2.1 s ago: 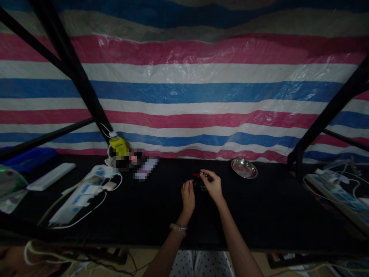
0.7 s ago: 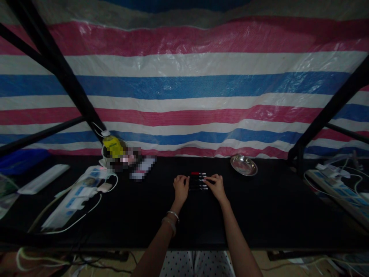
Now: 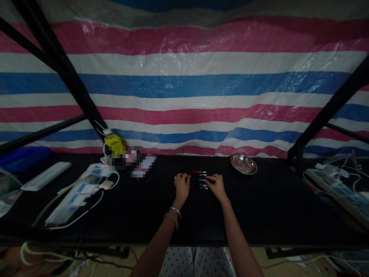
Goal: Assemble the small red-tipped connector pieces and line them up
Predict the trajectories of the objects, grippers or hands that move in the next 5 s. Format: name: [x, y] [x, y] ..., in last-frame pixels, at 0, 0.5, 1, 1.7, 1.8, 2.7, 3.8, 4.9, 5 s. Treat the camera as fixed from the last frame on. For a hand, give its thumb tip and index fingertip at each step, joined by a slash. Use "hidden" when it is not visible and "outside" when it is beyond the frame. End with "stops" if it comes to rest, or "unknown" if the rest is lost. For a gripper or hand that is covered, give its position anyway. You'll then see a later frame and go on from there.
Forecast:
black pen cap: hidden [214, 189] [214, 189] hidden hidden [215, 187] [213, 182] [206, 176] [206, 175]
left hand: [189, 176]/[190, 178] [186, 174]/[188, 176] [207, 189]/[209, 186] [215, 191]/[217, 191] [215, 191]/[218, 190] [214, 189]/[216, 188] [202, 182]/[201, 174] [192, 176]/[191, 174] [192, 176]/[191, 174]
right hand: [205, 178]/[205, 176] [225, 190]/[226, 185] [224, 193]/[221, 188] [225, 192]/[223, 192] [226, 192]/[224, 191] [216, 194]/[216, 186] [217, 185]/[215, 182] [207, 177]/[206, 176] [208, 177]/[206, 176]

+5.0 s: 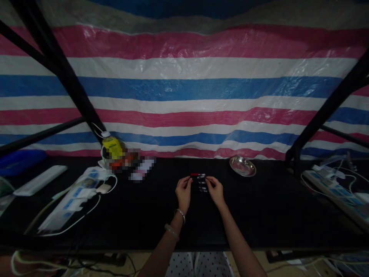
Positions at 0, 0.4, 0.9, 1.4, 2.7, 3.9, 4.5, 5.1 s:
right hand: [207, 180]/[206, 178] [208, 182]/[206, 179] [209, 181]/[206, 178] [208, 183]/[206, 174] [208, 180]/[209, 175] [209, 178]/[209, 179] [209, 177]/[209, 178] [212, 185]/[212, 183]

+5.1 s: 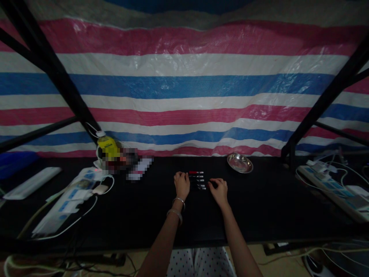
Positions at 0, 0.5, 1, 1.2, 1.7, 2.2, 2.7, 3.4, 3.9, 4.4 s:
left hand: [187, 174]/[188, 177] [187, 174]/[187, 176] [189, 174]/[188, 176] [191, 175]/[190, 175] [201, 185]/[201, 181] [200, 184]/[201, 180] [203, 185]/[205, 180] [202, 186]/[205, 182] [201, 184]/[203, 183] [203, 185]/[202, 184]
right hand: [210, 182]/[211, 180] [209, 185]/[209, 182] [210, 185]/[209, 184] [211, 185]/[209, 184] [210, 184]/[210, 185] [209, 184]/[210, 185] [206, 182]/[206, 182] [204, 184]/[203, 184] [208, 181]/[207, 180] [210, 180]/[210, 178]

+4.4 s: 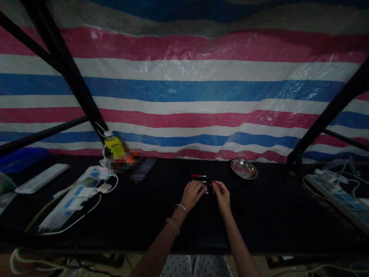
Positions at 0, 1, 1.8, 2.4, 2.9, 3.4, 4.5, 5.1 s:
red pen: [199, 176] [199, 176] [199, 176] [199, 176] [199, 176] [196, 175] [190, 171] [191, 175]
red pen cap: [212, 185] hidden [206, 186] [215, 176] [210, 176] [206, 173] [199, 169] [197, 173]
left hand: [205, 189]/[205, 188] [199, 189]/[205, 186] [203, 187]/[204, 184] [161, 172]/[152, 167] [168, 172]/[165, 164] [189, 177]/[190, 172] [192, 172]/[192, 169] [193, 175]/[194, 173]
right hand: [213, 184]/[213, 182] [203, 193]/[200, 189] [207, 187]/[208, 185] [216, 176]/[217, 174] [211, 175]/[211, 173] [207, 173]/[206, 172] [200, 172]/[199, 165] [200, 174]/[196, 170]

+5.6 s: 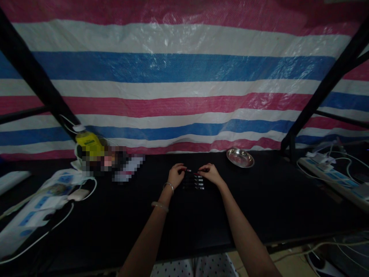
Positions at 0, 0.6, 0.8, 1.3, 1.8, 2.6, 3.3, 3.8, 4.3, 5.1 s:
red pen: [184, 170] [187, 171] [187, 171] [189, 171] [189, 170] [189, 169] [191, 169] [192, 173] [192, 172] [187, 170]
left hand: [183, 171]/[187, 168] [187, 172]/[189, 169] [188, 172]/[190, 170] [190, 171]/[191, 168] [191, 170]/[191, 169] [191, 169]/[192, 167] [192, 171]/[191, 169] [189, 171]/[190, 171] [189, 171]/[190, 171] [185, 168]/[187, 168]
right hand: [199, 172]/[198, 171] [197, 170]/[197, 171] [197, 169]/[197, 171] [198, 169]/[197, 168] [199, 170]/[195, 168] [199, 168]/[196, 163] [199, 164]/[199, 162] [200, 170]/[198, 170] [199, 170]/[198, 170] [183, 183]/[187, 169]

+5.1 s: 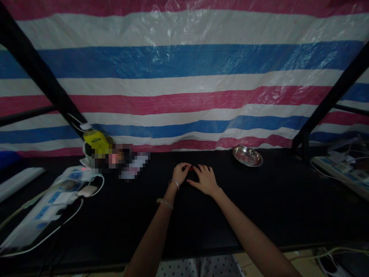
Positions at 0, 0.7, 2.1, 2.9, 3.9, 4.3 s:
red pen: [192, 168] [195, 168] [195, 168] [197, 168] stops
black pen: hidden hidden [223, 167] [221, 165] [206, 167] [207, 169]
black pen: hidden hidden [222, 170] [220, 169] [207, 169] [208, 172]
left hand: [190, 166]/[192, 166] [185, 161]/[186, 164] [187, 160]/[187, 166] [212, 186]/[209, 180] [201, 170]/[201, 167] [203, 174]/[203, 172]
right hand: [188, 181]/[192, 167] [187, 185]/[195, 178] [228, 156]/[224, 162] [228, 155]/[225, 161] [204, 169]/[202, 164] [208, 168]/[208, 170]

